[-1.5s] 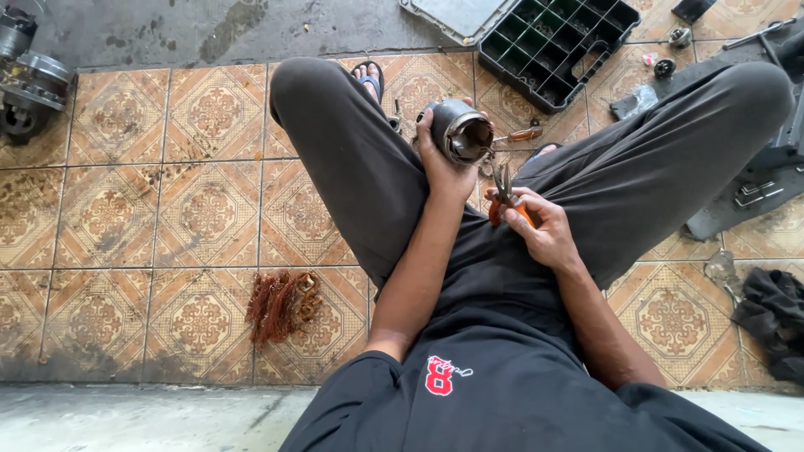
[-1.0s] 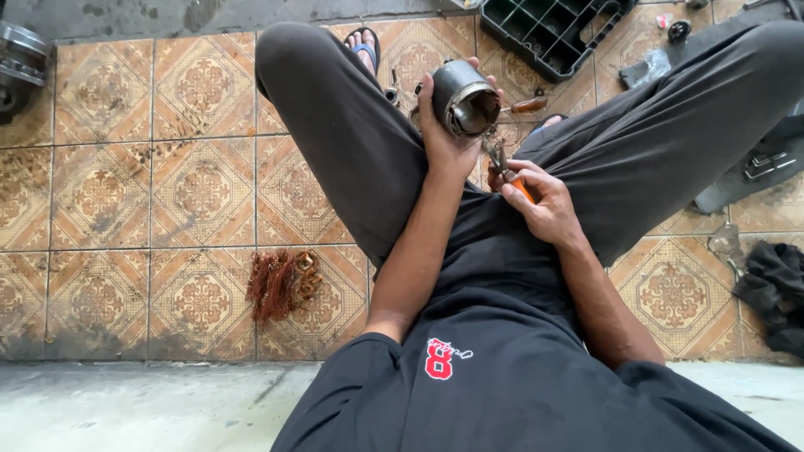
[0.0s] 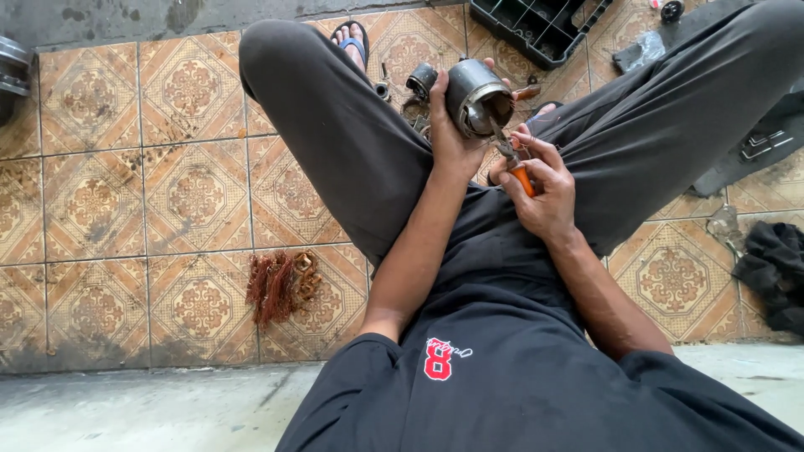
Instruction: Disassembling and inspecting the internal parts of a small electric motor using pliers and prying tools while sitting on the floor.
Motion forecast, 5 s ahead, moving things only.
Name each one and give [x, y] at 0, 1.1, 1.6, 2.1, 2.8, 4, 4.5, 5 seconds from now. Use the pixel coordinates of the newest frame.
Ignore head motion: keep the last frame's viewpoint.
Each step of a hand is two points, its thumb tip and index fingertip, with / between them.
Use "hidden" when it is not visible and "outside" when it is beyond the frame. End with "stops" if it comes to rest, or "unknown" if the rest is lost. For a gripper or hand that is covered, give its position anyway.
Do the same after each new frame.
cylindrical metal motor housing: [479, 98] [468, 105] [459, 106] [455, 103] [456, 102] [459, 105] stops
orange-handled needle-nose pliers: [513, 161] [525, 176] [526, 170] [517, 158] [508, 160] stops
left hand: [444, 74]/[484, 63] [436, 76]/[467, 68] [426, 84]/[448, 78] [419, 86]/[437, 98] [420, 85]/[436, 102] [427, 87]/[444, 94] stops
right hand: [500, 171]/[510, 178] [511, 186]/[525, 199] [536, 171]/[515, 182] [535, 155]/[503, 158] [525, 151]/[512, 178] [516, 157]/[495, 162] stops

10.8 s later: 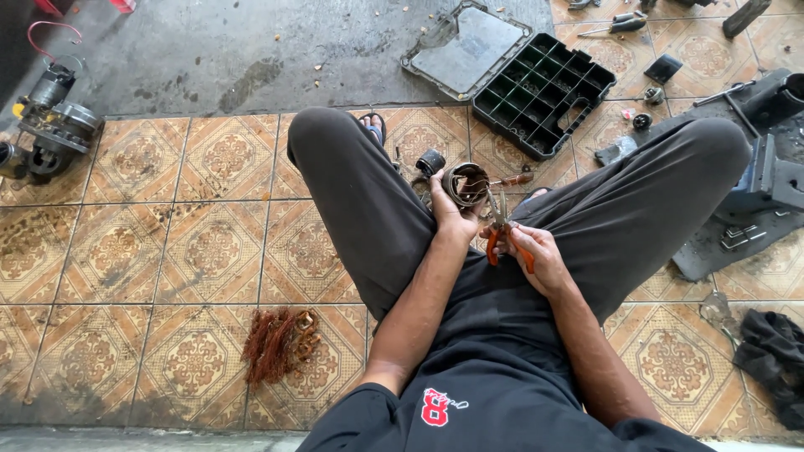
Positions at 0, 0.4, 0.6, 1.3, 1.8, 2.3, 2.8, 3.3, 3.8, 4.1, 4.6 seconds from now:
cylindrical metal motor housing: [465, 185] [465, 185] [465, 185] [466, 185] [452, 181] [459, 168] [474, 169] [471, 178] [464, 182] [451, 182] [450, 179]
orange-handled needle-nose pliers: [501, 227] [501, 228] [500, 228] [501, 227] [499, 227] [494, 234] [503, 233] [526, 241] [552, 238] [523, 231] [487, 245]
left hand: [441, 169]/[452, 180] [441, 169]/[451, 181] [441, 170]/[452, 181] [440, 169]/[452, 181] [428, 166]/[446, 172] [429, 153]/[461, 152] [448, 147]/[476, 145] [446, 154]/[467, 149] [442, 159]/[461, 154] [423, 166]/[437, 174] [422, 165]/[435, 175]
right hand: [508, 227]/[494, 233] [509, 229]/[494, 230] [509, 229]/[493, 230] [506, 226]/[497, 238] [506, 227]/[497, 240] [492, 242]/[494, 254] [499, 243]/[502, 254] [536, 244]/[525, 272] [572, 225]/[557, 259] [544, 226]/[537, 260] [489, 237]/[496, 271]

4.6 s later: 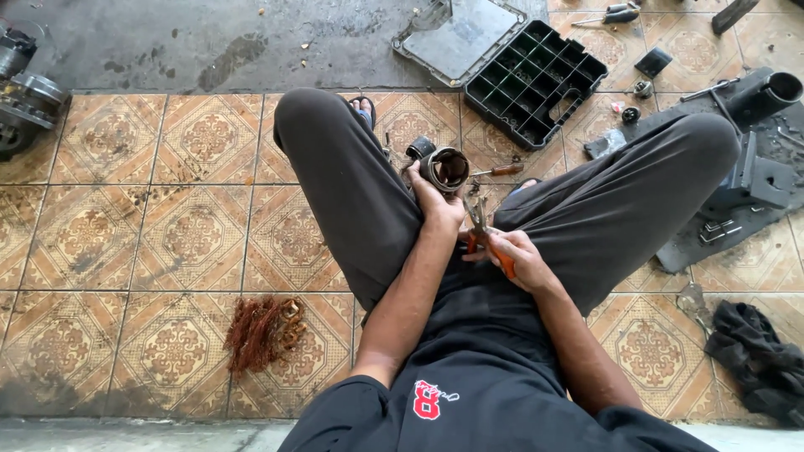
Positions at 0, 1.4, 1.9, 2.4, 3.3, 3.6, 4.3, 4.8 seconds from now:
cylindrical metal motor housing: [445, 169] [451, 170] [453, 170] [459, 163] [453, 163] [449, 166] [471, 162] [479, 166]
orange-handled needle-nose pliers: [484, 239] [485, 226] [483, 226] [483, 225] [485, 224] [492, 221] [500, 219] [510, 214]
left hand: [417, 154]/[429, 165] [423, 153]/[436, 166] [425, 150]/[436, 164] [428, 143]/[443, 153] [417, 146]/[441, 159] [415, 148]/[438, 162] [445, 143]/[451, 149] [470, 147]/[463, 150]
right hand: [486, 230]/[492, 265] [495, 216]/[480, 247] [487, 217]/[478, 248] [486, 216]/[478, 247] [484, 218]/[478, 248] [490, 220]/[484, 248] [491, 222]/[486, 234] [507, 214]/[495, 241]

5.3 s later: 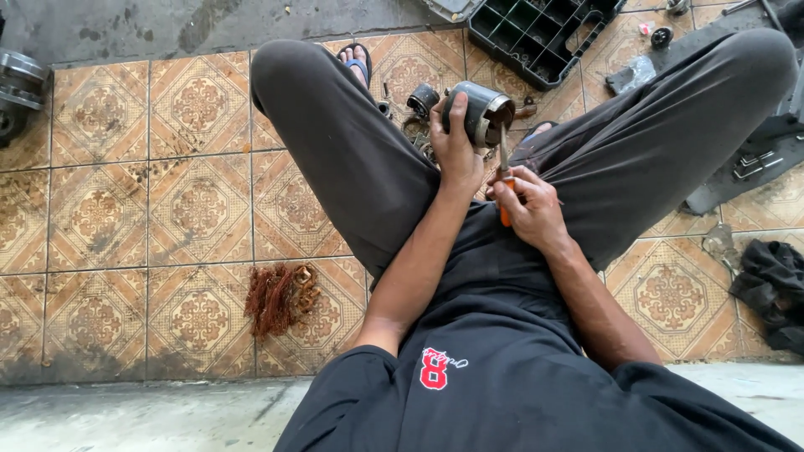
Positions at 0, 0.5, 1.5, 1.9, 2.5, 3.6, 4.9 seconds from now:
cylindrical metal motor housing: [479, 114] [466, 108] [451, 100] [451, 106] [471, 108] [501, 125] [479, 112]
orange-handled needle-nose pliers: [505, 176] [509, 175] [525, 160] [516, 161] [517, 152] [528, 172] [512, 161]
left hand: [462, 92]/[456, 97] [427, 97]/[444, 98] [433, 94]/[461, 105] [439, 98]/[469, 95] [504, 121]/[462, 90] [538, 146]/[499, 115] [519, 124]/[480, 106]
right hand: [495, 184]/[498, 204] [504, 177]/[498, 204] [526, 165]/[508, 152] [513, 177]/[514, 179] [507, 157]/[512, 157] [506, 161]/[507, 160] [494, 164]/[509, 167]

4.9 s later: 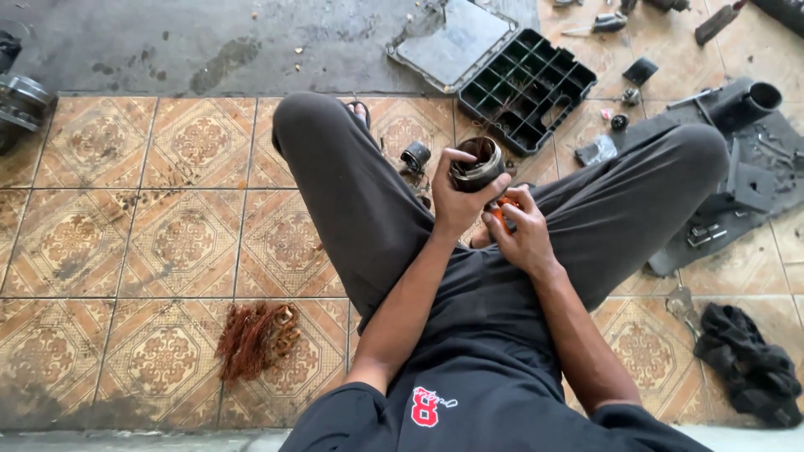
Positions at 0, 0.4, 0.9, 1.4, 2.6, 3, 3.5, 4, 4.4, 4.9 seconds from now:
cylindrical metal motor housing: [476, 166] [474, 164] [467, 164] [489, 180] [445, 165] [445, 166] [432, 164] [440, 165] [439, 166] [456, 167]
orange-handled needle-nose pliers: [501, 211] [499, 214] [497, 208] hidden [486, 214] [486, 213] [485, 220] [485, 213] [487, 216] [494, 217]
left hand: [511, 178]/[477, 161] [509, 175]/[472, 166] [500, 176]/[463, 173] [517, 197]/[491, 181] [438, 152]/[448, 148] [432, 151]/[453, 151] [414, 158]/[445, 146] [426, 161]/[450, 144] [422, 159]/[446, 144] [451, 159]/[445, 144]
right hand: [486, 212]/[498, 217] [484, 214]/[496, 216] [482, 219]/[492, 215] [484, 227]/[490, 216] [488, 225]/[492, 231] [490, 224]/[491, 232] [496, 223]/[481, 232] [497, 222]/[500, 242] stops

